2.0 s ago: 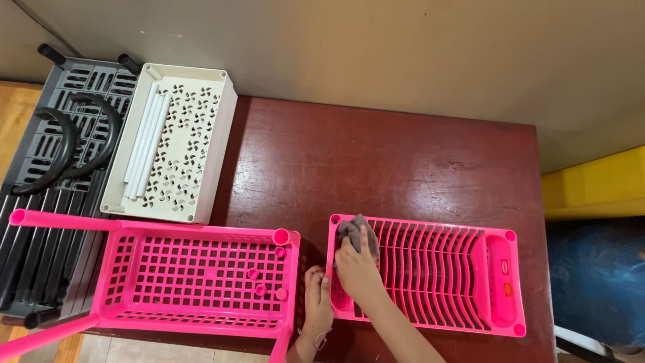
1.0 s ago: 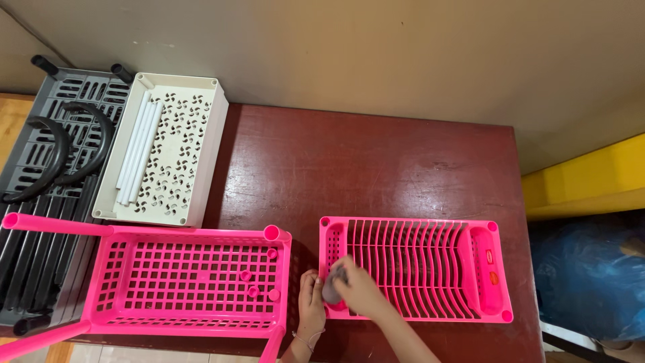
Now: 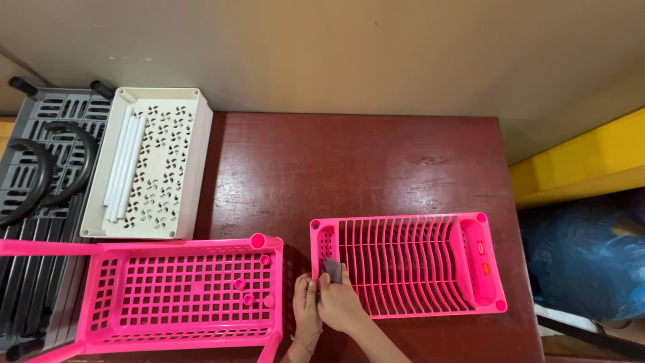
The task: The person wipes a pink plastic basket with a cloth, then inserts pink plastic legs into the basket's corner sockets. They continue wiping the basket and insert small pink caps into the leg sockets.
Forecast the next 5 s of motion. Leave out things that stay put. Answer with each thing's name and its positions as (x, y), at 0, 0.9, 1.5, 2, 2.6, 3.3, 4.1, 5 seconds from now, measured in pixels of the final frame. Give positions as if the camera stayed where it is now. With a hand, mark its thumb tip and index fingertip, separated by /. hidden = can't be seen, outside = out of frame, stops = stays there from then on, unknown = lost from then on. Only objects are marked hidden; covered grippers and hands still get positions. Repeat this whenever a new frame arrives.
grey cloth: (332, 272) (336, 242) (337, 246) (336, 241) (332, 273) (368, 246) (364, 266) (380, 271)
left hand: (312, 281)/(319, 282) (315, 286)/(321, 278) (312, 282)/(319, 277) (312, 283)/(317, 281) (314, 282)/(317, 283) (327, 298)/(315, 261) (321, 300)/(308, 261) (368, 326)/(352, 287)
right hand: (322, 295)/(325, 289) (322, 270)/(324, 239) (321, 264)/(322, 240) (322, 267)/(322, 258) (325, 293)/(326, 282) (355, 275)/(350, 246) (359, 296)/(345, 275) (378, 300)/(362, 275)

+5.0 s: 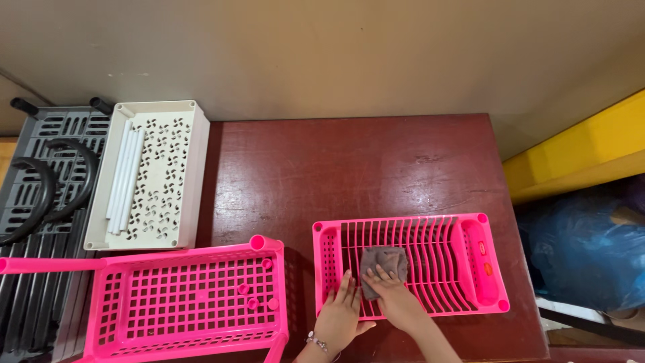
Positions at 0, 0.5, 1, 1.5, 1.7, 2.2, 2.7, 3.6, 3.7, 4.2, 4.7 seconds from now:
grey cloth: (384, 268) (384, 283) (404, 253) (404, 249) (408, 272) (408, 267) (407, 264) (403, 252) stops
left hand: (374, 323)/(356, 286) (372, 322)/(355, 288) (395, 315)/(383, 280) (394, 314)/(380, 283) (396, 309)/(379, 281) (397, 308)/(382, 281) (393, 315)/(380, 280) (388, 309)/(377, 280) (386, 310)/(377, 279) (388, 311)/(380, 280) (393, 317)/(380, 281)
right hand: (383, 297)/(366, 273) (389, 306)/(370, 291) (402, 285)/(390, 261) (400, 277)/(390, 249) (405, 298)/(393, 275) (406, 294)/(396, 273) (404, 289)/(394, 265) (399, 276)/(391, 252) (401, 287)/(392, 263) (402, 283)/(395, 255) (400, 275)/(393, 250)

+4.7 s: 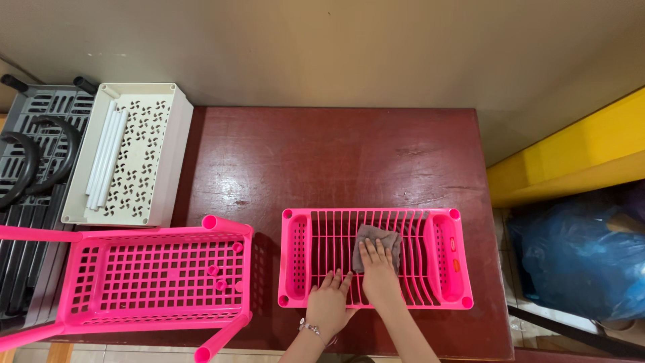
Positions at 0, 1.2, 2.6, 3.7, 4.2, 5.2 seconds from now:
grey cloth: (376, 247) (377, 261) (395, 248) (401, 238) (400, 250) (427, 229)
pink slatted dish rack tray: (374, 257) (372, 254) (365, 253) (363, 252) stops
left hand: (357, 309)/(348, 272) (347, 307)/(347, 271) (361, 305)/(343, 265) (357, 290)/(340, 266) (354, 285)/(340, 263) (382, 300)/(371, 265)
right hand: (369, 267)/(364, 243) (364, 278)/(363, 256) (386, 274)/(378, 250) (401, 263)/(389, 237) (397, 273)/(391, 259) (417, 242)/(435, 220)

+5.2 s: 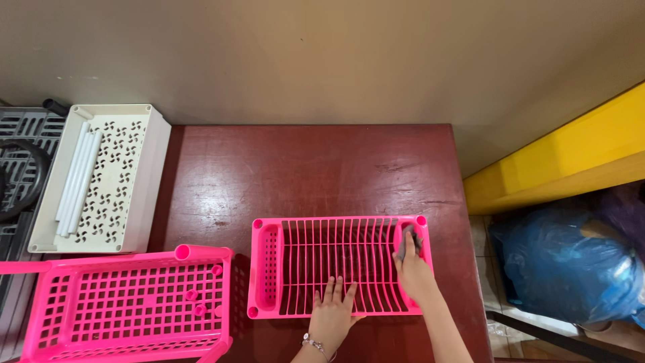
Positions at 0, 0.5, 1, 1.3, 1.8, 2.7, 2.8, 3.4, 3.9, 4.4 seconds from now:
grey cloth: (407, 243) (406, 272) (383, 279) (385, 290) (380, 282) (314, 296) (318, 287) (287, 244) (294, 272) (315, 280)
left hand: (365, 316)/(353, 281) (364, 313)/(350, 279) (367, 311)/(354, 277) (366, 311)/(350, 282) (313, 318)/(304, 283) (295, 316)/(250, 273) (294, 317)/(253, 273) (291, 317)/(253, 272) (288, 312)/(256, 273) (291, 307)/(267, 282)
right hand: (398, 256)/(414, 233) (406, 271)/(419, 252) (379, 301)/(372, 287) (382, 315)/(375, 296) (372, 312)/(368, 282) (307, 324)/(300, 301) (305, 317)/(301, 293) (278, 261)/(277, 243) (274, 293)/(278, 293) (309, 275)/(297, 265)

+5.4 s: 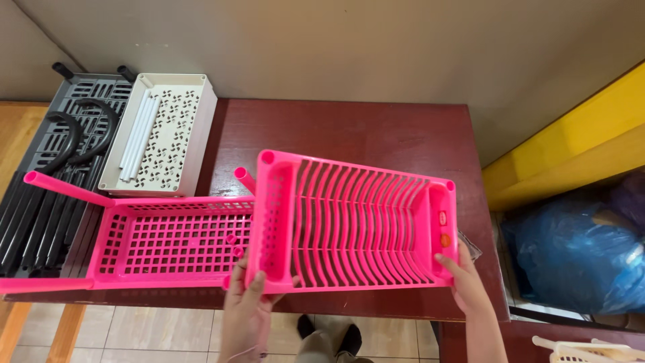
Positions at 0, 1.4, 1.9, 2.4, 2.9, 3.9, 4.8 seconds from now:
pink slatted dish rack tray: (355, 226) (109, 247) (168, 227) (171, 232) (172, 228) (183, 233) (171, 243)
left hand: (258, 273)/(256, 256) outside (37, 300)/(42, 283) (52, 304)/(57, 282) (42, 304)/(55, 278) (44, 291)/(60, 267) (37, 283)/(32, 264)
right hand: (440, 257)/(445, 236) (262, 279)/(265, 251) (329, 255)/(328, 227) (317, 269)/(315, 240) (322, 263)/(324, 239) (320, 281)/(321, 252) (300, 167)/(293, 172)

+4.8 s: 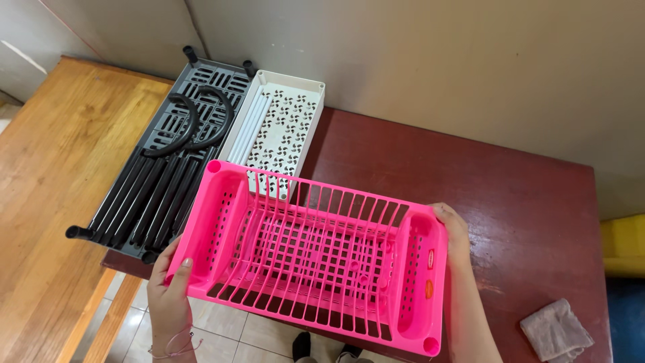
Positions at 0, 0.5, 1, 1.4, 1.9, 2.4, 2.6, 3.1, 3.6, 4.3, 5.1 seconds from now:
pink slatted dish rack tray: (315, 256) (321, 257) (318, 256) (318, 254) (318, 254) (321, 254) (319, 252) (309, 243) stops
pink lattice basket with legs: (314, 258) (314, 258) (287, 238) (286, 240) (296, 245) (301, 249) (308, 250) stops
left hand: (188, 259)/(182, 238) (171, 220)/(194, 206) (224, 181)/(229, 163) (228, 183)/(230, 164) (230, 166)/(239, 168) (212, 163)/(231, 157) (213, 212)/(213, 172) (269, 279)/(260, 247) (316, 344)/(325, 333) (309, 308)/(311, 290) (310, 319)/(310, 296)
right hand: (439, 209)/(427, 211) (444, 214)/(436, 212) (427, 256)/(456, 226) (427, 256)/(455, 228) (422, 253)/(450, 222) (426, 255)/(454, 226) (434, 257)/(455, 225) (433, 287)/(444, 271) (344, 321)/(345, 300) (368, 330)/(371, 305) (362, 303)/(362, 277)

